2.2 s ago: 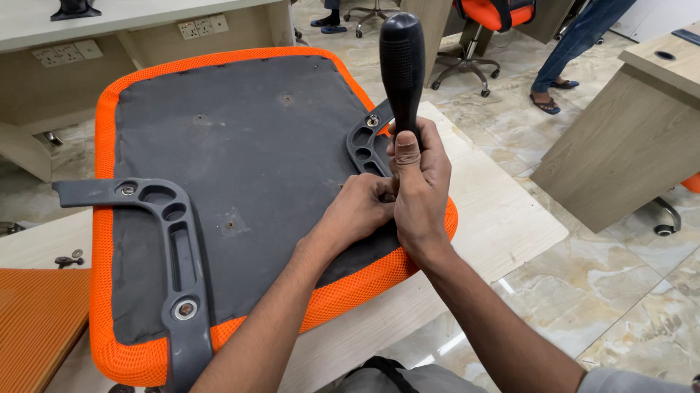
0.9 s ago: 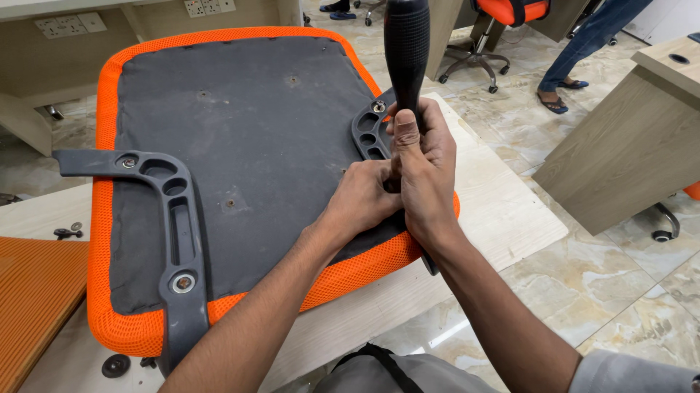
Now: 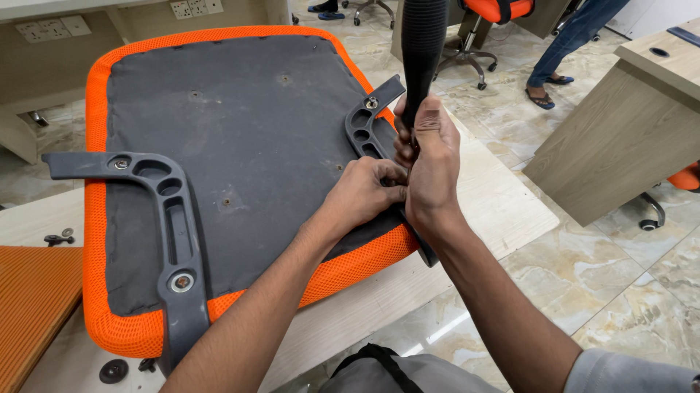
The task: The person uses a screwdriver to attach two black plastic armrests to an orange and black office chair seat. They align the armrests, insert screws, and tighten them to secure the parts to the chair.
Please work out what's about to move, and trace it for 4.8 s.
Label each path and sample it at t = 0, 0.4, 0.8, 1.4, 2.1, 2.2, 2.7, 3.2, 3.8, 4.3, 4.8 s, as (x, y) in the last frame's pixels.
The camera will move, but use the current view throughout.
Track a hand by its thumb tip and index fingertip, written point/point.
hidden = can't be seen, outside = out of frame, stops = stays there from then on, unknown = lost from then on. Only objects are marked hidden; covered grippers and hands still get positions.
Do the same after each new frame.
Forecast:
black-handled screwdriver: (418, 82) (406, 87) (417, 81) (401, 92) (445, 77) (444, 76) (423, 84) (417, 88) (420, 97) (414, 83) (387, 85)
left hand: (407, 193)/(407, 185) (405, 190)/(399, 198) (403, 190)/(402, 191) (398, 192)/(401, 194) (397, 176)/(415, 167) (397, 177)/(414, 167) (407, 190)/(414, 182) (412, 189)/(410, 183) (415, 200)/(394, 201) (404, 191)/(399, 192) (408, 187)/(411, 186)
right hand: (438, 92)/(399, 116) (420, 109)/(389, 121) (432, 95)/(400, 124) (386, 118)/(384, 109) (433, 94)/(424, 90) (427, 95)/(421, 90) (413, 106)/(405, 97) (442, 82)/(400, 113) (442, 100)/(408, 130) (441, 97)/(399, 124) (391, 107)/(376, 107)

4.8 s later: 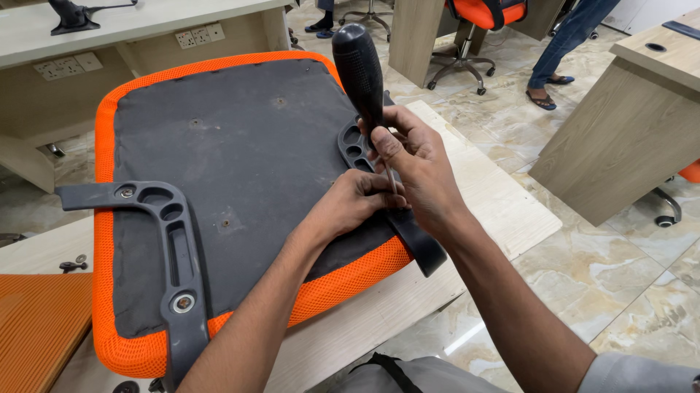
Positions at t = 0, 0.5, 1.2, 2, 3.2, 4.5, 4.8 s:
black-handled screwdriver: (370, 107) (379, 96) (374, 100) (388, 95) (416, 90) (391, 123) (375, 103)
right hand: (374, 128)/(362, 127) (389, 94)/(368, 117) (393, 96)/(366, 118) (388, 108)/(372, 107) (417, 110)/(397, 128) (419, 129)/(391, 166) (387, 127)/(368, 130)

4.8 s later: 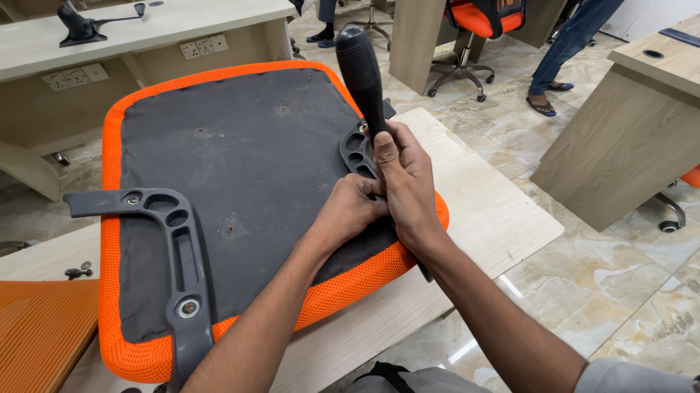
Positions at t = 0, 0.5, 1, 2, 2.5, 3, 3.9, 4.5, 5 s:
black-handled screwdriver: (371, 109) (401, 125) (378, 106) (398, 108) (391, 107) (396, 106) (379, 128) (378, 112) (394, 103)
left hand: (389, 207)/(393, 201) (402, 218)/(398, 210) (396, 205)/(398, 200) (402, 212)/(394, 210) (403, 207)/(402, 209) (393, 206)/(393, 208) (407, 216)/(396, 209) (396, 206)/(395, 201) (398, 204)/(402, 198)
right hand: (383, 133)/(365, 136) (425, 133)/(395, 165) (383, 121)/(366, 138) (423, 122)/(393, 153) (410, 116)/(380, 144) (415, 119)/(386, 147) (405, 129)/(383, 164) (404, 122)/(375, 150) (394, 127)/(379, 137)

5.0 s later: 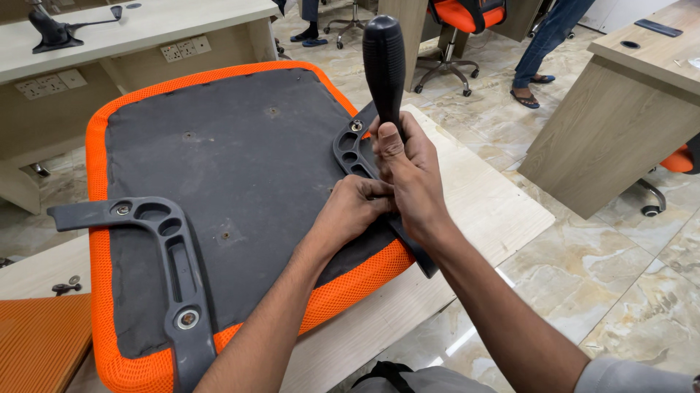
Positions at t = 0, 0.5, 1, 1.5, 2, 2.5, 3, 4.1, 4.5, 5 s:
black-handled screwdriver: (387, 104) (386, 97) (387, 101) (354, 112) (403, 93) (395, 99) (388, 102) (384, 116) (388, 105) (377, 102)
left hand: (393, 204)/(397, 198) (391, 205)/(387, 205) (402, 214)/(388, 214) (384, 211)/(384, 207) (400, 212)/(398, 201) (399, 204)/(401, 202) (395, 208)/(397, 197) (405, 215)/(393, 210) (397, 210)/(395, 198) (401, 207)/(399, 203)
right hand: (388, 127)/(373, 138) (385, 129)/(374, 132) (406, 115)/(379, 143) (367, 130)/(351, 144) (421, 105)/(389, 127) (405, 113)/(382, 122) (407, 112)/(379, 141) (406, 108)/(381, 148) (398, 119)/(378, 139) (395, 108)/(370, 133)

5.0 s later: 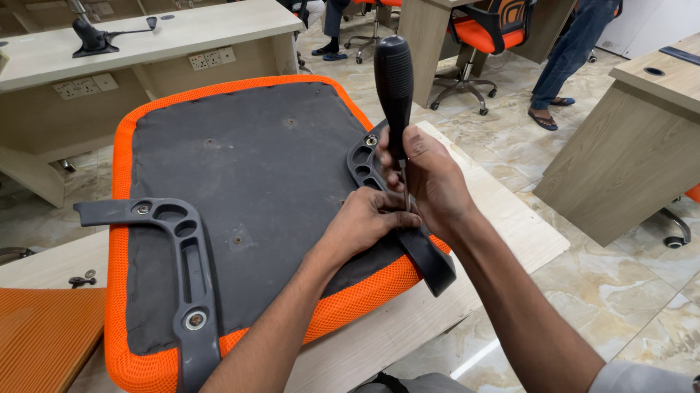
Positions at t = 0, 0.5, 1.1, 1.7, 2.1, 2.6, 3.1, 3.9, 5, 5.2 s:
black-handled screwdriver: (397, 118) (432, 114) (443, 114) (411, 119) (420, 114) (412, 113) (423, 117) (391, 121) (389, 126) (397, 122)
right hand: (414, 125)/(388, 148) (453, 112)/(414, 145) (449, 124)/(438, 140) (415, 131)/(388, 134) (439, 110)/(398, 127) (429, 112)/(400, 139) (444, 113)/(410, 143) (406, 133)/(381, 149) (393, 153)/(377, 156) (411, 145)/(385, 164)

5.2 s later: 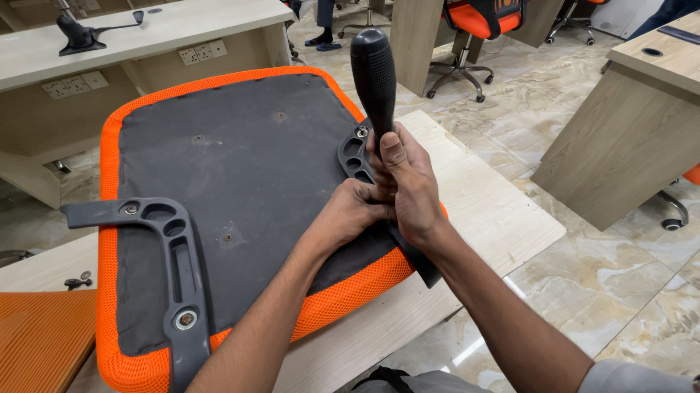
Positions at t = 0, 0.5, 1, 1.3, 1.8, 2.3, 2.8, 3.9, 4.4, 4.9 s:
black-handled screwdriver: (380, 112) (397, 102) (410, 117) (392, 115) (417, 118) (391, 115) (375, 119) (397, 103) (379, 116) (392, 103)
left hand: (396, 212)/(396, 213) (404, 211)/(405, 201) (409, 215)/(405, 216) (404, 210)/(407, 207) (405, 215)/(407, 203) (403, 220)/(405, 210) (403, 217)/(401, 212) (400, 212)/(402, 201) stops
right hand: (394, 135)/(370, 156) (403, 123)/(384, 139) (428, 119)/(415, 164) (407, 132)/(382, 135) (441, 128)/(403, 150) (399, 129)/(377, 138) (396, 118)/(366, 147) (415, 119)/(385, 137) (397, 134)/(376, 142) (413, 115)/(382, 134)

